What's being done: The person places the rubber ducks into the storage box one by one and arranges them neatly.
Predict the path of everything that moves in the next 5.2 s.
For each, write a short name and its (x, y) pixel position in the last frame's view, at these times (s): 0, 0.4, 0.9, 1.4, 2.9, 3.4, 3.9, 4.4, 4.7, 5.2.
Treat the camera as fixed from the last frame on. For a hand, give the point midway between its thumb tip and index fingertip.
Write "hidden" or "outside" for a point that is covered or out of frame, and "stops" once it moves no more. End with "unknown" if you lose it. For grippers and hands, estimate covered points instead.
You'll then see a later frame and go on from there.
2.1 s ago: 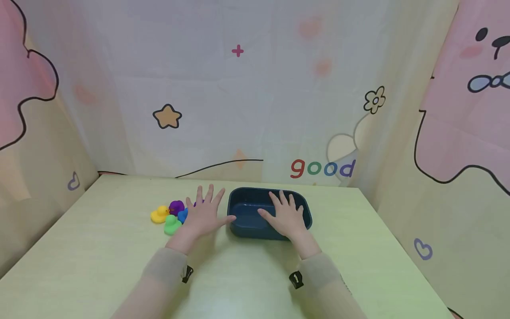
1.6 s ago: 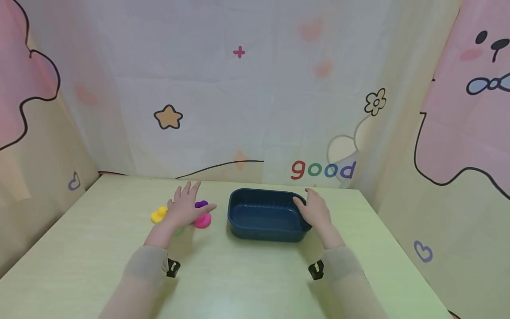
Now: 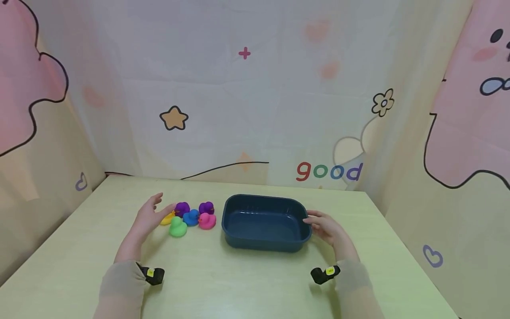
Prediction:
dark blue storage box: (266, 222) (260, 230) stops
yellow rubber duck: (167, 218) (167, 218) (167, 218) (168, 215) (180, 199) (208, 195) (250, 200) (276, 208) (285, 218) (284, 225)
right hand: (303, 212) (297, 217) stops

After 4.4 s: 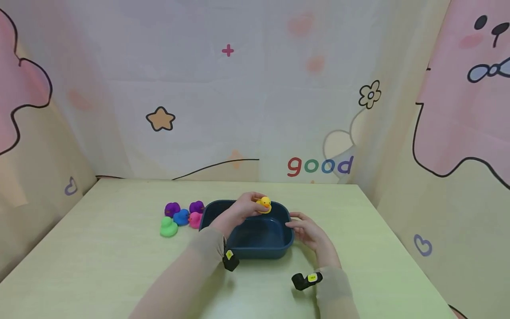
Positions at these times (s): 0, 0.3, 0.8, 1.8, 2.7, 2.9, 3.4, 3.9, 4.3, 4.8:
yellow rubber duck: (264, 205) (273, 214) (274, 222) (272, 226) stops
green rubber duck: (168, 228) (168, 228) (168, 228) (168, 228) (168, 228) (168, 228) (168, 228) (168, 227) (164, 225) (151, 216)
left hand: (269, 201) (277, 210) (278, 219) (256, 205) (181, 195) (173, 201) (175, 212) (180, 217) (174, 215) (161, 209)

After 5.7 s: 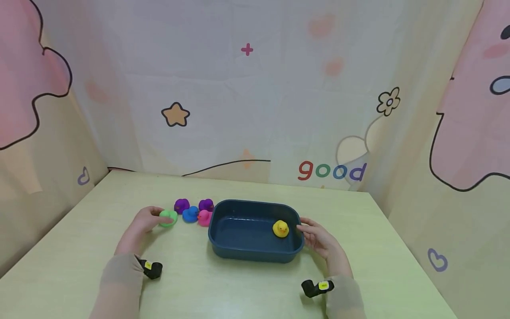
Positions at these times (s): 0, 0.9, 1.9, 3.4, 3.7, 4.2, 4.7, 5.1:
green rubber duck: (168, 218) (168, 218) (161, 211) (227, 200) (251, 204) (267, 216) (267, 223) (266, 226)
left hand: (177, 213) (174, 213) (170, 206) (233, 196) (255, 200) (271, 213) (270, 220) (270, 223)

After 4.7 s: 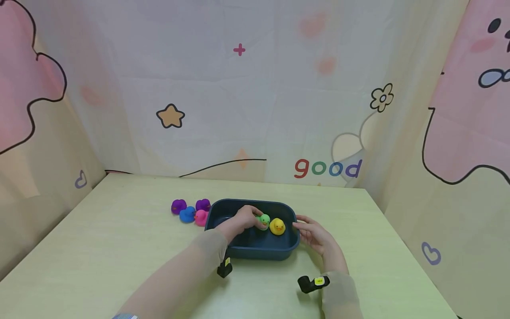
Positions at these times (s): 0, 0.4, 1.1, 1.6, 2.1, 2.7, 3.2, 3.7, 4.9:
purple rubber duck: (178, 206) (178, 206) (178, 206) (178, 206) (178, 206) (178, 206) (179, 206) (178, 206) (178, 193)
left hand: (267, 218) (266, 221) (264, 222) (235, 197) (195, 184) (185, 194) (187, 200) (188, 203) (188, 190)

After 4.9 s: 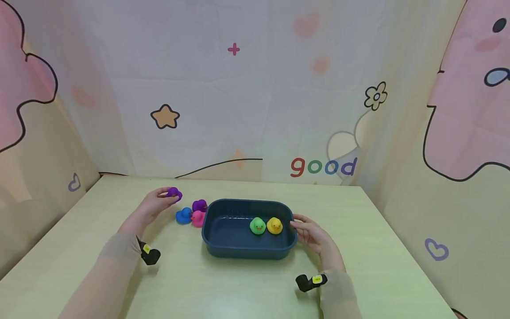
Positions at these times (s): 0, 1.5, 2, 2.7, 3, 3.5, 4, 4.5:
purple rubber duck: (174, 194) (228, 199) (238, 210) (240, 220) (241, 223) stops
left hand: (184, 191) (235, 196) (244, 208) (247, 218) (246, 220) (241, 208) (209, 191) (192, 195)

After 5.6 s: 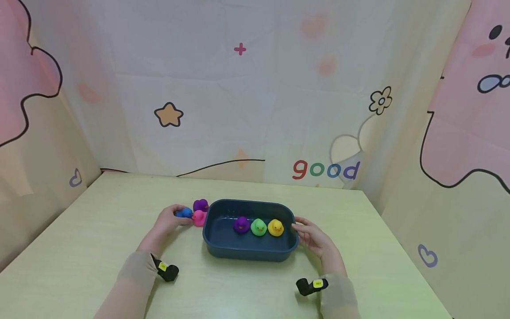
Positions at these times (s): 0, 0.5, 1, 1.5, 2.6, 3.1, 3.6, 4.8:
blue rubber duck: (184, 213) (182, 211) (173, 200) (176, 203) (225, 200) (263, 221) (277, 234) (282, 245)
left hand: (197, 211) (195, 207) (186, 195) (188, 196) (232, 197) (269, 217) (281, 230) (283, 241)

